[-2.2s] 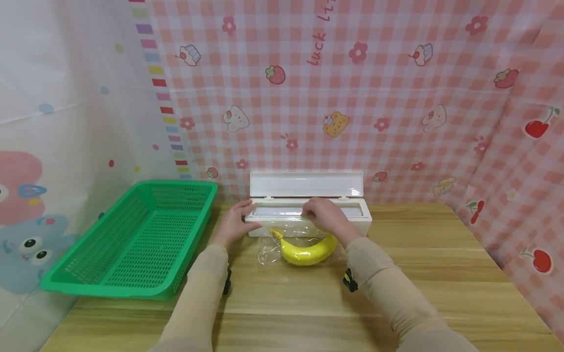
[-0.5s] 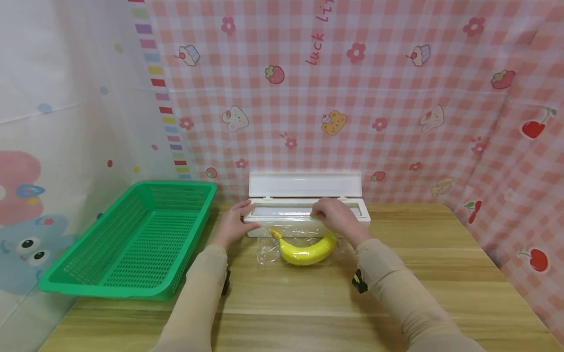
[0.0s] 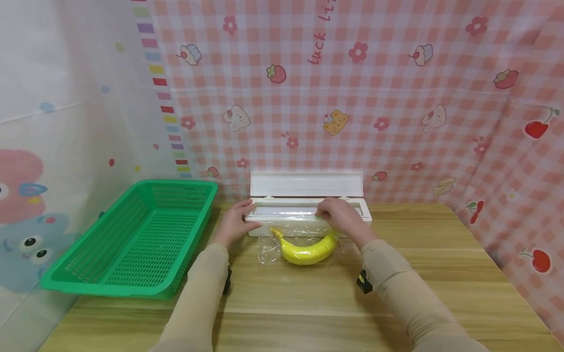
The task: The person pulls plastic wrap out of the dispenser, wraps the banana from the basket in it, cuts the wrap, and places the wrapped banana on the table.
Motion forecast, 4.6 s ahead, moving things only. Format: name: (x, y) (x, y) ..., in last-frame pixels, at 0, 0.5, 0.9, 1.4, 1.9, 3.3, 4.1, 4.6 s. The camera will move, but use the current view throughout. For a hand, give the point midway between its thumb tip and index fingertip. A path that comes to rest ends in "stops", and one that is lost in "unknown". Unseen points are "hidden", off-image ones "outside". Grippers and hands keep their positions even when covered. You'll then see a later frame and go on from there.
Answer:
right hand: (316, 213) (325, 213) (329, 213) (333, 214) (334, 215) (344, 214) (350, 215) (352, 215)

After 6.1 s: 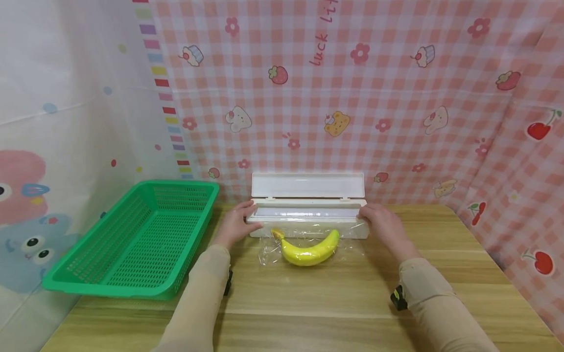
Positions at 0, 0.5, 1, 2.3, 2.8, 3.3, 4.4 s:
left hand: (259, 213) (259, 213) (260, 213) (284, 225) (296, 242) (301, 246) (300, 255)
right hand: (356, 216) (361, 216) (361, 216) (335, 231) (322, 239) (318, 242) (321, 251)

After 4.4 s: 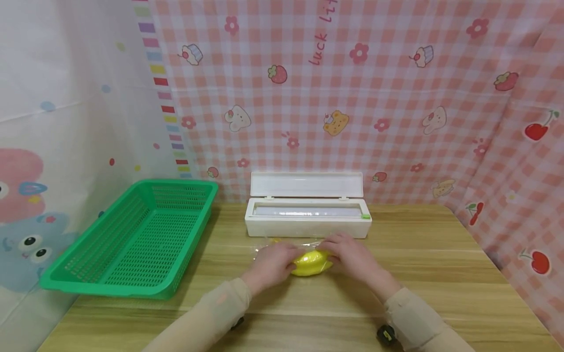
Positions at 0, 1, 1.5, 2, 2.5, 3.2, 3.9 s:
left hand: (299, 254) (282, 238) (271, 237) (275, 240) (273, 242) stops
right hand: (319, 250) (333, 239) (342, 234) (339, 234) (337, 240) (339, 245) (337, 239)

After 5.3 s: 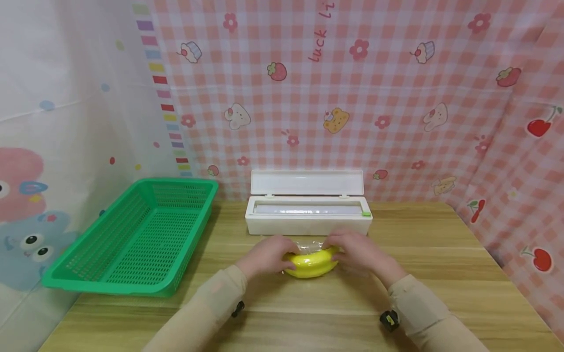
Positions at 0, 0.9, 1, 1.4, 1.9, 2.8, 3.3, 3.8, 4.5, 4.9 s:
clear plastic wrap sheet: (309, 255) (313, 255) (313, 255) (311, 252) (309, 257) (310, 269) (309, 270) (304, 269) stops
left hand: (296, 258) (295, 259) (295, 257) (294, 250) (290, 258) (289, 257) (286, 260) (291, 251) (290, 241) (293, 242)
right hand: (324, 250) (327, 256) (327, 255) (324, 255) (319, 267) (317, 251) (317, 252) (309, 256) (311, 242) (307, 241)

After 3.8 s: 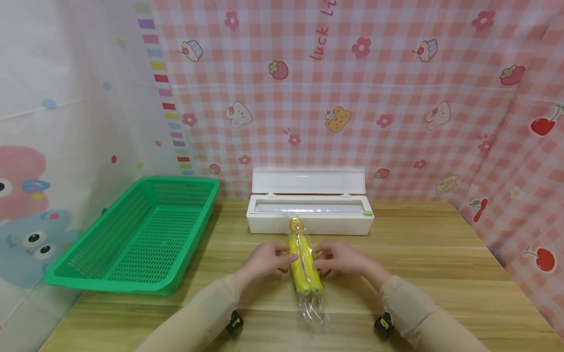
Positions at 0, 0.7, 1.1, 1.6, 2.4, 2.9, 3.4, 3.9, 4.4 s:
yellow banana bunch: (303, 263) (304, 263) (304, 262) (304, 267) (305, 275) stops
clear plastic wrap sheet: (305, 268) (305, 271) (305, 270) (306, 273) (306, 279) stops
left hand: (293, 250) (291, 240) (294, 241) (298, 241) (298, 243) (299, 243) (303, 239) (302, 243) (293, 245)
right hand: (310, 255) (313, 241) (308, 240) (304, 242) (305, 243) (305, 244) (309, 242) stops

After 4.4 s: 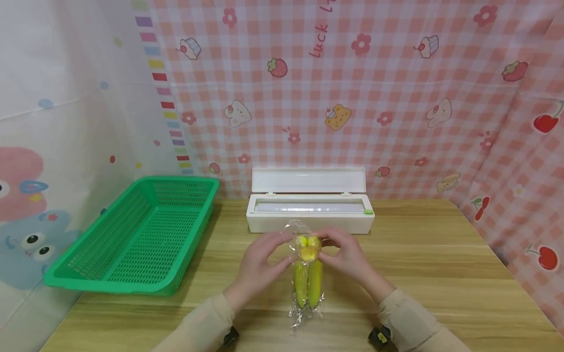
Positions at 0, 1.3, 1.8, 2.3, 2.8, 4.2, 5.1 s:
left hand: (293, 245) (308, 255) (310, 253) (306, 247) (301, 227) (296, 244) (299, 238)

